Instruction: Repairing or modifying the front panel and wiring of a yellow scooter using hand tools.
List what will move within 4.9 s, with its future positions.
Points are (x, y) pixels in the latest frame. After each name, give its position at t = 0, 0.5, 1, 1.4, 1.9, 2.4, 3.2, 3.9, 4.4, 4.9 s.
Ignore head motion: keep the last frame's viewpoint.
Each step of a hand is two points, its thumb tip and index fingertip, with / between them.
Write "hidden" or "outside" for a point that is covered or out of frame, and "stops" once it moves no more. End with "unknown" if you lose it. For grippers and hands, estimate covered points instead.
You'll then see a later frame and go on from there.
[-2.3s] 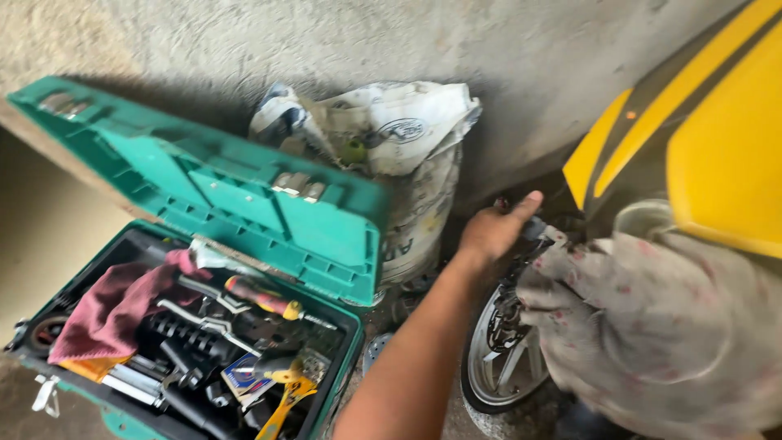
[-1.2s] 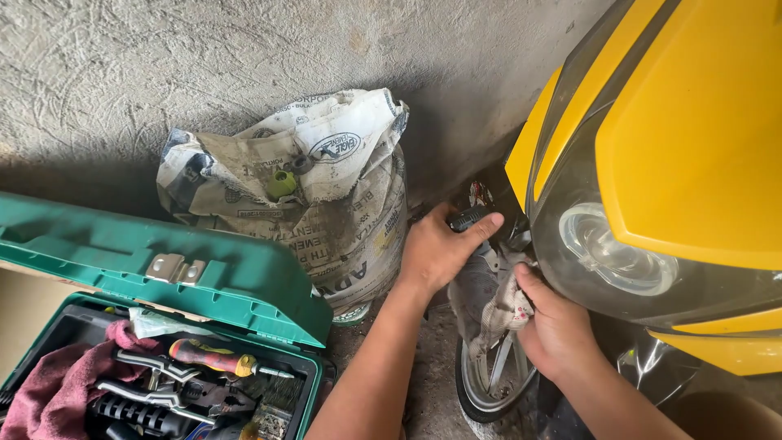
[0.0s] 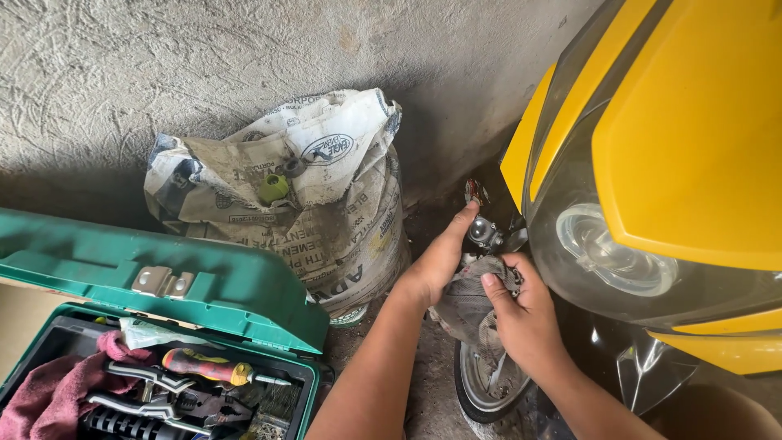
dirty grey rag: (470, 306) (490, 291) (511, 272) (477, 262) (471, 275) (468, 277) (476, 266) (461, 278) (450, 277) (436, 246)
small black auxiliary light with metal bracket: (481, 231) (489, 240) (491, 240) (495, 229) (491, 226) (489, 209) (489, 213) (454, 220) (449, 219) (437, 216)
left hand: (469, 203)/(496, 229) (485, 215)/(487, 219) (488, 204)/(493, 219) (489, 215)/(504, 231) (488, 211)/(501, 233) (481, 190)/(496, 214) (480, 188)/(490, 215) (448, 189)/(464, 212) (439, 193)/(462, 203) (429, 195)/(454, 207)
right hand: (486, 276)/(483, 270) (503, 291)/(514, 279) (528, 265)/(539, 257) (481, 267)/(476, 241) (486, 256)/(486, 235) (486, 244)/(495, 232) (482, 265)/(477, 240) (482, 257)/(478, 230) (452, 213)/(449, 202) (443, 229)/(440, 214)

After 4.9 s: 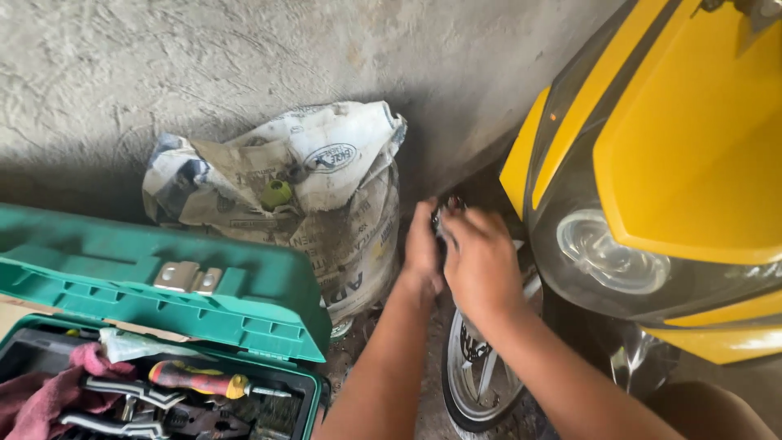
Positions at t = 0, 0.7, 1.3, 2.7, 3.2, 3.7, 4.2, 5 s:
dirty grey rag: (446, 244) (455, 285) (475, 335) (463, 242) (452, 273) (474, 245) (456, 299) (453, 293)
small black auxiliary light with metal bracket: (440, 218) (440, 224) (448, 220) (459, 211) (457, 223) (450, 219) (448, 215) (452, 223)
left hand: (433, 197)/(456, 208) (428, 200)/(455, 211) (424, 193)/(455, 212) (448, 190)/(474, 205) (440, 190)/(464, 210) (439, 183)/(478, 207) (420, 178)/(459, 206) (430, 185)/(463, 211)
right hand: (452, 227)/(449, 213) (466, 225)/(467, 213) (475, 273)/(472, 263) (464, 235)/(461, 212) (457, 268)/(454, 254) (492, 244)/(485, 207) (476, 288)/(462, 260) (473, 280)/(464, 251)

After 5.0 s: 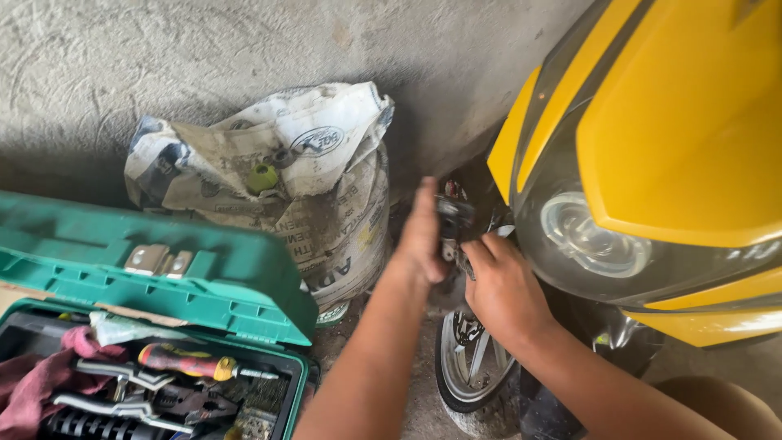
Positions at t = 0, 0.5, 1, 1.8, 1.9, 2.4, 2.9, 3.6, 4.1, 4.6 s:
dirty grey rag: (452, 287) (446, 279) (455, 279) (454, 306) (452, 289) (452, 323) (455, 311) (466, 244) (497, 318) (443, 224)
small black auxiliary light with metal bracket: (452, 218) (444, 215) (450, 219) (431, 218) (436, 219) (428, 223) (436, 223) (436, 222) (437, 221) hidden
left hand: (430, 179)/(464, 205) (418, 176)/(454, 202) (422, 183)/(454, 208) (403, 191)/(444, 214) (406, 190)/(448, 212) (406, 202)/(450, 221) (412, 202)/(454, 218) (422, 195)/(448, 215) (415, 197)/(444, 215) (418, 197)/(455, 200)
right hand: (472, 274)/(463, 246) (462, 281)/(452, 252) (461, 283)/(450, 259) (468, 298)/(454, 278) (470, 282)/(460, 258) (463, 295)/(453, 276) (458, 276)/(460, 265) (490, 233)/(488, 210) (515, 262)/(514, 238) (443, 256)/(458, 188)

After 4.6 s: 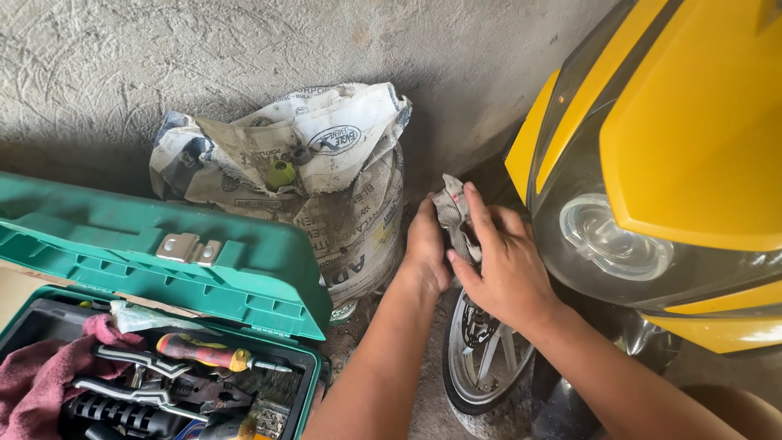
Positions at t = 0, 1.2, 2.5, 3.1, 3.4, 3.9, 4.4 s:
dirty grey rag: (457, 220) (486, 206) (468, 204) (469, 197) (477, 202) (476, 219) (477, 271)
left hand: (430, 194)/(467, 198) (435, 185)/(460, 206) (446, 185)/(459, 204) (429, 185)/(459, 194) (445, 184)/(435, 191) (429, 186)/(440, 194) (429, 193)/(451, 219)
right hand: (456, 253)/(473, 184) (490, 239)/(491, 199) (471, 240)/(468, 204) (472, 252)/(467, 188) (479, 246)/(478, 192) (483, 261)/(471, 211) (495, 265)/(481, 249)

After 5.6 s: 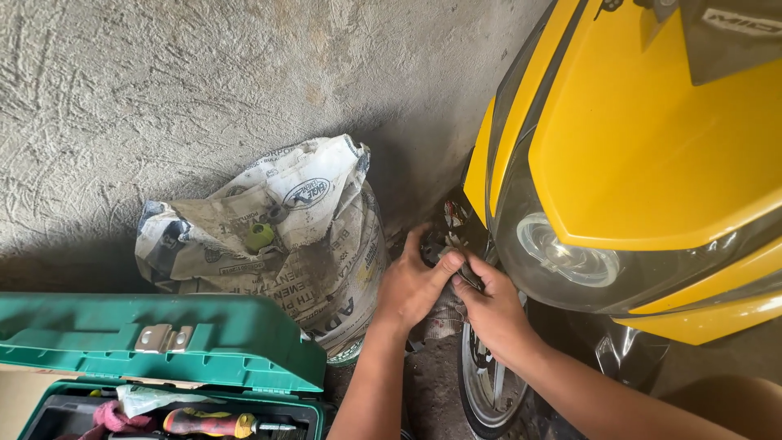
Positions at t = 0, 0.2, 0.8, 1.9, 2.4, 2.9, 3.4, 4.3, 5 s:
dirty grey rag: (452, 281) (454, 290) (450, 267) (439, 278) (439, 281) (438, 274) (443, 269) (437, 287) (441, 259)
small black auxiliary light with metal bracket: (433, 247) (429, 248) hidden hidden hidden hidden hidden (413, 245) (412, 246)
left hand: (463, 253)/(422, 228) (453, 252)/(426, 238) (427, 231)/(425, 235) (427, 231)/(414, 244) (421, 224)/(411, 235) (420, 226)/(412, 241) (417, 220)/(414, 235) (381, 221)/(430, 232) (374, 226)/(421, 232)
right hand: (454, 278)/(449, 248) (465, 279)/(460, 254) (447, 274)/(445, 236) (433, 270)/(432, 249) (434, 268)/(434, 247) (437, 269)/(434, 242) (440, 260)/(438, 237) (441, 323)/(427, 285) (441, 293)/(432, 246)

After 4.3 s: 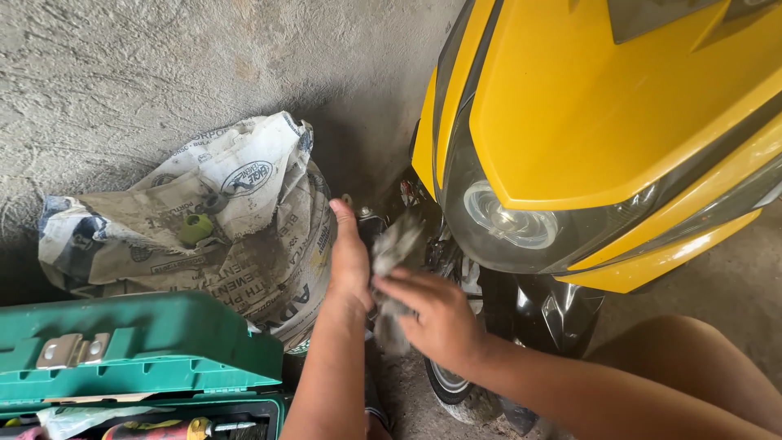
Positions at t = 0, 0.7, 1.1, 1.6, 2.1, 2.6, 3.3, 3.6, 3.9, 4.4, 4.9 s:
dirty grey rag: (395, 269) (397, 240) (394, 236) (394, 232) (397, 214) (400, 256) (388, 198) (419, 238) (403, 241) (413, 252) (416, 251)
small black auxiliary light with metal bracket: (370, 229) (369, 230) (368, 232) (375, 239) (375, 235) (370, 231) (379, 235) (373, 235) (373, 237) (384, 238) (377, 237)
left hand: (334, 204)/(388, 214) (327, 211)/(379, 215) (345, 204)/(378, 217) (351, 208)/(371, 224) (346, 205)/(373, 218) (344, 202)/(366, 220) (353, 205)/(366, 224) (344, 215)/(370, 229) (340, 221)/(372, 225) (355, 226)/(377, 226) (355, 227)/(376, 224)
right hand: (401, 306)/(384, 267) (399, 274)/(386, 227) (401, 275)/(386, 219) (405, 263)/(389, 214) (415, 232)/(392, 192) (412, 250)/(407, 238) (419, 172)/(414, 169) (419, 221)/(421, 223) (396, 253)/(397, 244) (422, 241)/(418, 232) (421, 252)/(414, 249)

